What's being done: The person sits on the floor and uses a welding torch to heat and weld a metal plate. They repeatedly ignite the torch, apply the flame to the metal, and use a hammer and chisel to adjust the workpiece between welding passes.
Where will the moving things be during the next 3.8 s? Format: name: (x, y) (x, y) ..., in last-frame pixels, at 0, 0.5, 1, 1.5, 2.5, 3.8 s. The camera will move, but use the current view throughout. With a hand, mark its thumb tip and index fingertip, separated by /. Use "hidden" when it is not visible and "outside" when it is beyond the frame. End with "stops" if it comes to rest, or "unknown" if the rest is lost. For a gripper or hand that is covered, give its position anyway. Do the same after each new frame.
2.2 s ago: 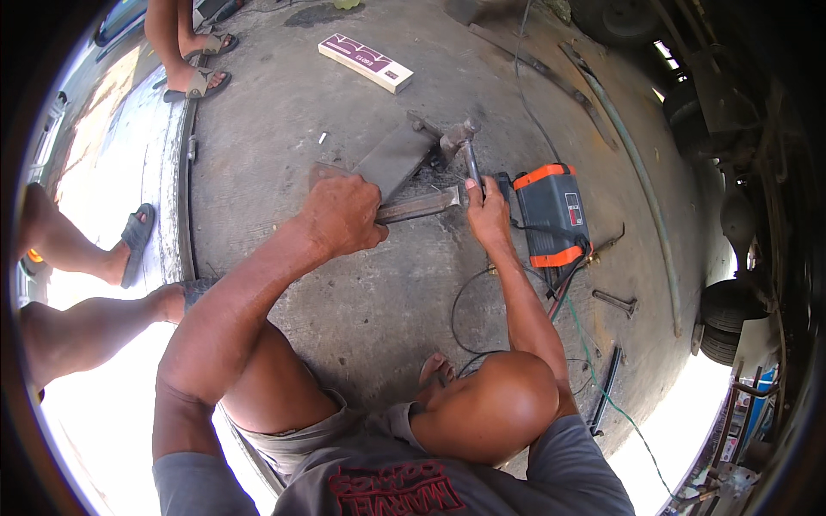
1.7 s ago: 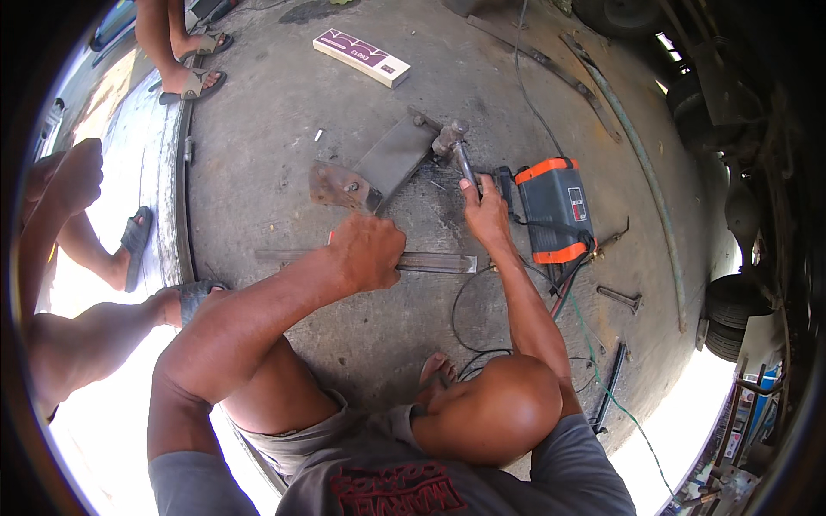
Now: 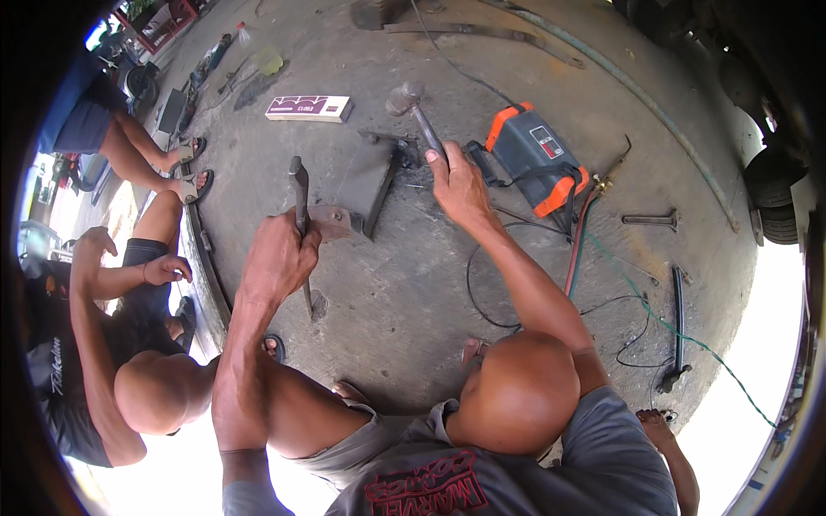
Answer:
ball-peen hammer with metal handle: (426, 129) (392, 166) (405, 174) (393, 165) (512, 232) hidden
long steel chisel bar: (303, 235) (291, 231) (282, 236) (291, 220) (364, 54) (372, 64)
left hand: (316, 221)/(315, 222) (317, 225)/(304, 230) (308, 233)/(297, 230) (307, 216)/(291, 231) (407, 53)/(377, 72) (403, 58)/(385, 74)
right hand: (432, 159)/(441, 164) (407, 189)/(419, 186) (421, 194)/(433, 194) (415, 179)/(432, 178) (521, 256)/(518, 268) unknown

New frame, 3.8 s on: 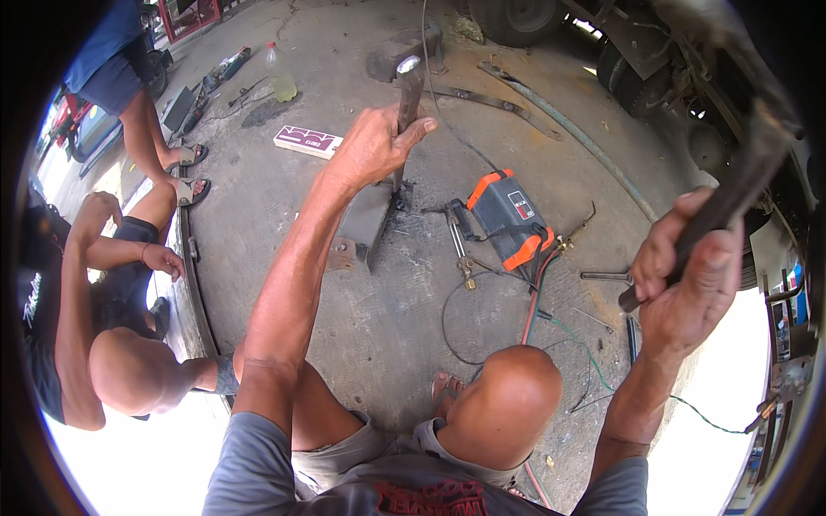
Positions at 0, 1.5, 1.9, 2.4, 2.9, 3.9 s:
ball-peen hammer with metal handle: (736, 181) (425, 211) (410, 177) (413, 166) (431, 187) (407, 335)
long steel chisel bar: (404, 126) (331, 232) (317, 231) (323, 225) (329, 224) (375, 312)
left hand: (431, 128)/(410, 136) (361, 180)/(340, 223) (338, 190)/(321, 225) (352, 192)/(328, 224) (355, 195)/(331, 224) (381, 313)/(379, 303)
right hand: (722, 245)/(670, 204) (443, 231)/(442, 216) (430, 195)/(421, 176) (431, 193)/(425, 168) (443, 210)/(441, 190) (560, 321)/(550, 329)

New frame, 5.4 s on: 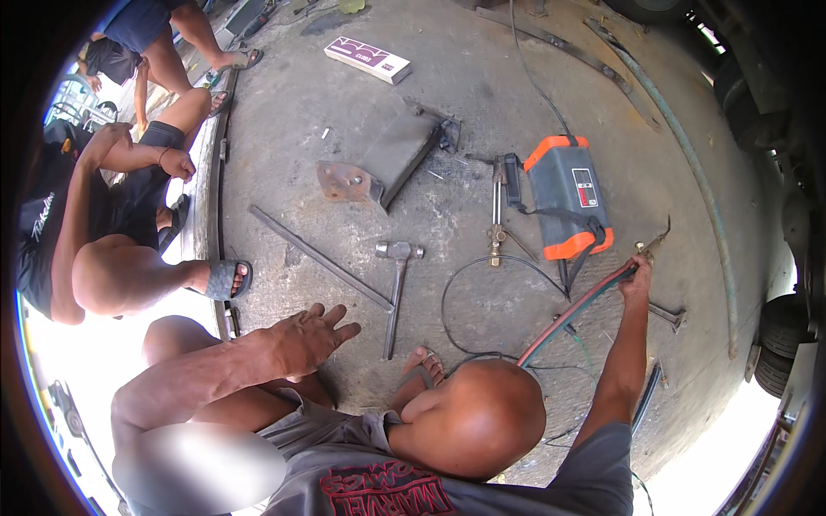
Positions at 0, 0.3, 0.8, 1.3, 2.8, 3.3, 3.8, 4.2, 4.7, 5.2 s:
brass gas torch with red and green hoses: (654, 243) (682, 255) (676, 228) (397, 150) (325, 168) (364, 153) (333, 165) (350, 175) (442, 151) (399, 174)
orange-red lighter: hidden hidden (318, 88) (288, 87) (288, 72) (289, 75) (295, 74) (287, 68) (397, 163) (408, 170)
left hand: (304, 348)/(345, 327) (335, 322)/(365, 286) (335, 85)/(315, 86) (282, 97)/(279, 98) (311, 66)/(293, 85) (317, 87)/(305, 101) (315, 65)/(290, 88) (304, 70)/(293, 94) (426, 181)/(405, 194) (424, 184)/(415, 194)
right hand: (624, 243)/(623, 249) (669, 275)/(667, 271) (632, 293)/(620, 264) (424, 251)/(440, 250) (372, 277)/(390, 271) (379, 260)/(395, 257) (365, 274)/(384, 272) (360, 270)/(377, 268) (422, 229)/(450, 209) (385, 246)/(403, 239)

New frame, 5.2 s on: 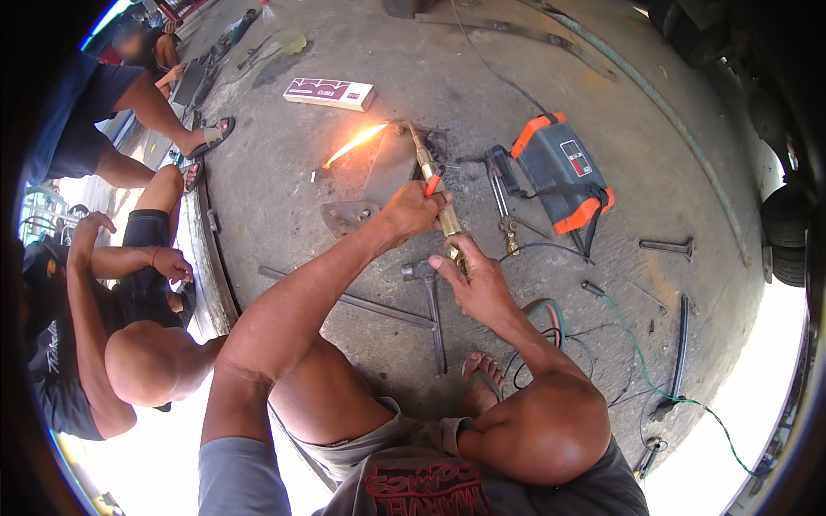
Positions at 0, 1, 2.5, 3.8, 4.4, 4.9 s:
brass gas torch with red and green hoses: (436, 191) (429, 187) (406, 207) (398, 204) (412, 194) (478, 178)
orange-red lighter: (432, 184) (348, 127) (308, 127) (299, 130) (327, 135) (334, 140)
left hand: (452, 194)/(444, 206) (341, 142)/(339, 141) (332, 122)/(312, 146) (325, 121)/(295, 147) (351, 153)/(338, 165) (341, 131)/(324, 159)
right hand: (435, 262)/(448, 250) (433, 266)/(446, 256) (421, 287)/(431, 271) (414, 287)/(424, 268) (415, 275)/(427, 260) (464, 236)/(468, 235)

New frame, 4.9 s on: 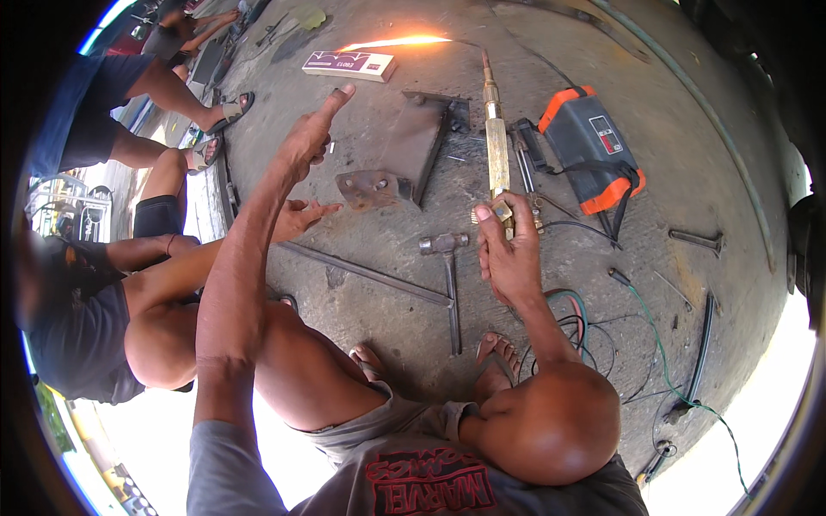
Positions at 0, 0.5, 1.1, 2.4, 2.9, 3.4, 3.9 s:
brass gas torch with red and green hoses: (496, 148) (481, 154) (456, 183) (441, 185) stops
orange-red lighter: (346, 110) (354, 115) (424, 203) (401, 220) stops
left hand: (352, 101)/(336, 130) (373, 145)/(360, 144) (445, 214)/(441, 228) (421, 244)/(429, 235) stops
right hand: (480, 209)/(485, 209) (468, 221)/(477, 218) (446, 244)/(457, 233) (420, 243)/(430, 237) stops

